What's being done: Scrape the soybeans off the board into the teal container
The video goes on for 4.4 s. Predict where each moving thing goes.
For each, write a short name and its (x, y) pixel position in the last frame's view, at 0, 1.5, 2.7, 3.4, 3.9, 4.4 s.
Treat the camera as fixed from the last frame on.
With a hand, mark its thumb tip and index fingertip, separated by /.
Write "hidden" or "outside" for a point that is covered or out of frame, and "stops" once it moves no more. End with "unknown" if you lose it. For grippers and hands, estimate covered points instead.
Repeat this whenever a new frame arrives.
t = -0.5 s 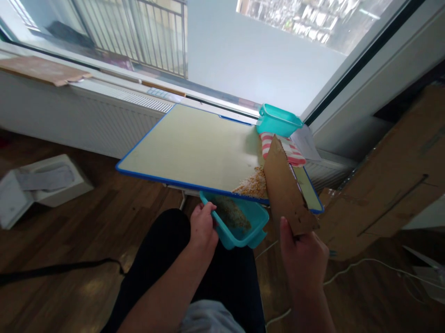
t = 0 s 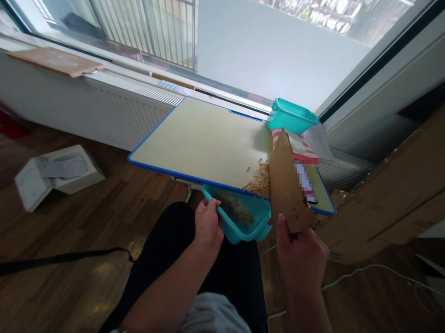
brown cardboard piece: (286, 185) (268, 181) (256, 114) (201, 131) (211, 137) (216, 143)
teal plastic container: (238, 214) (237, 207) (218, 202) (225, 200) (215, 200) (202, 199)
pile of soybeans: (259, 179) (247, 176) (234, 171) stops
left hand: (219, 201)/(214, 202) (226, 196)/(222, 196) (204, 189)/(200, 190) (205, 192)/(202, 193) (195, 193)/(190, 197) (179, 195)/(173, 198)
right hand: (281, 217)/(283, 230) (263, 216)/(269, 203) (250, 146)/(260, 156) (220, 128)/(217, 125) (229, 134)/(226, 130) (230, 137)/(227, 135)

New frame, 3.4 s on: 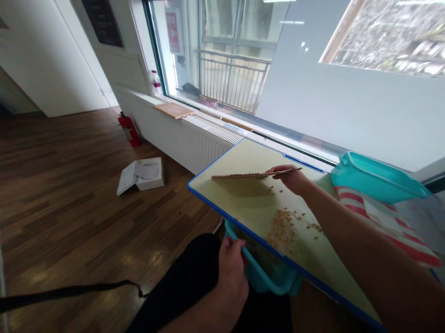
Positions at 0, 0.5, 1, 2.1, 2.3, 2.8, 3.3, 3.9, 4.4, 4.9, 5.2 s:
brown cardboard piece: (254, 175) (262, 183) (267, 191) (290, 218) (295, 220) (299, 239) (301, 243) (315, 265) (317, 247) (347, 218) (336, 205)
teal plastic container: (264, 264) (252, 257) (238, 248) (257, 269) (264, 272) (281, 290) (297, 297) (312, 317) (307, 309) (294, 303) (291, 297)
pile of soybeans: (282, 228) (282, 228) (282, 228) hidden hidden hidden hidden hidden (327, 272) (311, 250) (311, 250)
left hand: (244, 242)/(240, 243) (232, 239)/(227, 241) (217, 234)/(211, 235) (234, 241)/(231, 237) (241, 240)/(238, 238) (257, 247)/(253, 241) (271, 253)/(264, 246) (271, 263)/(274, 264) (281, 271)/(274, 265) (273, 283)/(266, 271) (273, 288)/(265, 276)
right hand: (274, 176)/(271, 172) (283, 184)/(281, 180) (285, 189)/(281, 186) (317, 198)/(299, 202) (317, 211)/(302, 204) (330, 224)/(315, 215) (334, 225)/(320, 219) (351, 240)/(338, 237) (366, 247)/(354, 237) (383, 260)/(380, 241) (366, 242)/(361, 237)

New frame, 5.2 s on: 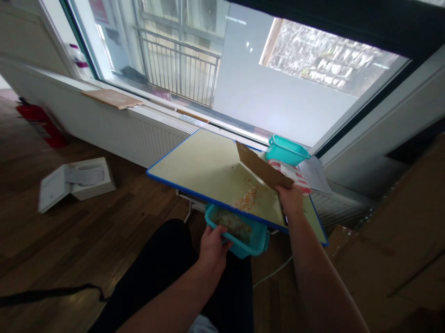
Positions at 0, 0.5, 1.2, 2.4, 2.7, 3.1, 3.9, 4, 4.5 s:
brown cardboard piece: (263, 168) (257, 174) (253, 183) (254, 187) (256, 188) (251, 151) (228, 165) (228, 169) (231, 184)
teal plastic container: (237, 230) (236, 231) (236, 231) (233, 230) (233, 230) (222, 225) (214, 219) stops
left hand: (226, 229)/(221, 224) (228, 232)/(221, 227) (227, 232)/(220, 228) (225, 232)/(218, 226) (225, 232)/(218, 225) (212, 229)/(207, 222) (200, 221)/(197, 216) stops
right hand: (277, 186)/(276, 185) (277, 194)/(274, 189) (274, 209)/(268, 201) (263, 219)/(262, 223) (264, 220)/(264, 225) (264, 173)/(266, 171) (247, 175)/(245, 169) (247, 176)/(244, 170) (249, 183)/(244, 180)

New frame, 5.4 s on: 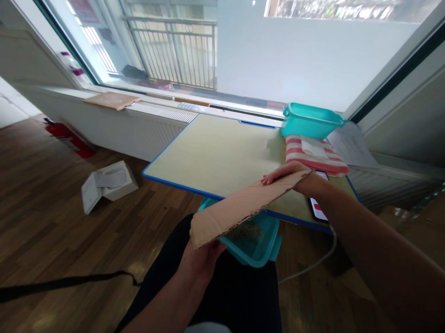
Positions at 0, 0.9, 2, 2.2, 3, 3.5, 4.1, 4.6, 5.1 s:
brown cardboard piece: (243, 204) (245, 220) (299, 196) (288, 200) (240, 148) (204, 165) (231, 186) (241, 200) (248, 210)
teal plastic container: (247, 236) (259, 243) (247, 229) (241, 226) (224, 221) (209, 218) (222, 226) (239, 234) (248, 239)
pile of soybeans: hidden hidden (264, 200) (260, 200) (244, 194) (244, 194) (249, 195) hidden hidden
left hand: (217, 226)/(216, 216) (232, 234)/(227, 222) (230, 226)/(225, 217) (228, 222)/(222, 216) (207, 221)/(202, 216) (193, 222)/(187, 217) (204, 225)/(198, 217) (219, 231)/(213, 220) (228, 236)/(222, 225)
right hand: (276, 186)/(267, 185) (285, 193)/(278, 191) (302, 238)/(301, 223) (292, 244)/(292, 226) (262, 171)/(261, 163) (226, 156)/(221, 154) (253, 167)/(249, 167) (273, 182)/(266, 181) (283, 194)/(275, 192)

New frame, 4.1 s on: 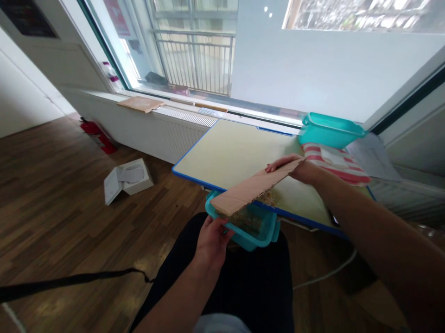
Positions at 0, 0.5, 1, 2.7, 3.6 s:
brown cardboard piece: (254, 187) (263, 200) (271, 209) (298, 156) (296, 190)
teal plastic container: (245, 222) (261, 230) (270, 236) (262, 225) (271, 229)
left hand: (229, 219)/(223, 212) (243, 226)/(237, 216) (252, 231)/(245, 221) (259, 234)/(251, 225) (271, 240)/(264, 223)
right hand: (277, 171)/(272, 170) (296, 185)/(288, 184) (306, 197)/(298, 195) (318, 189)/(330, 180) (327, 215)/(324, 204)

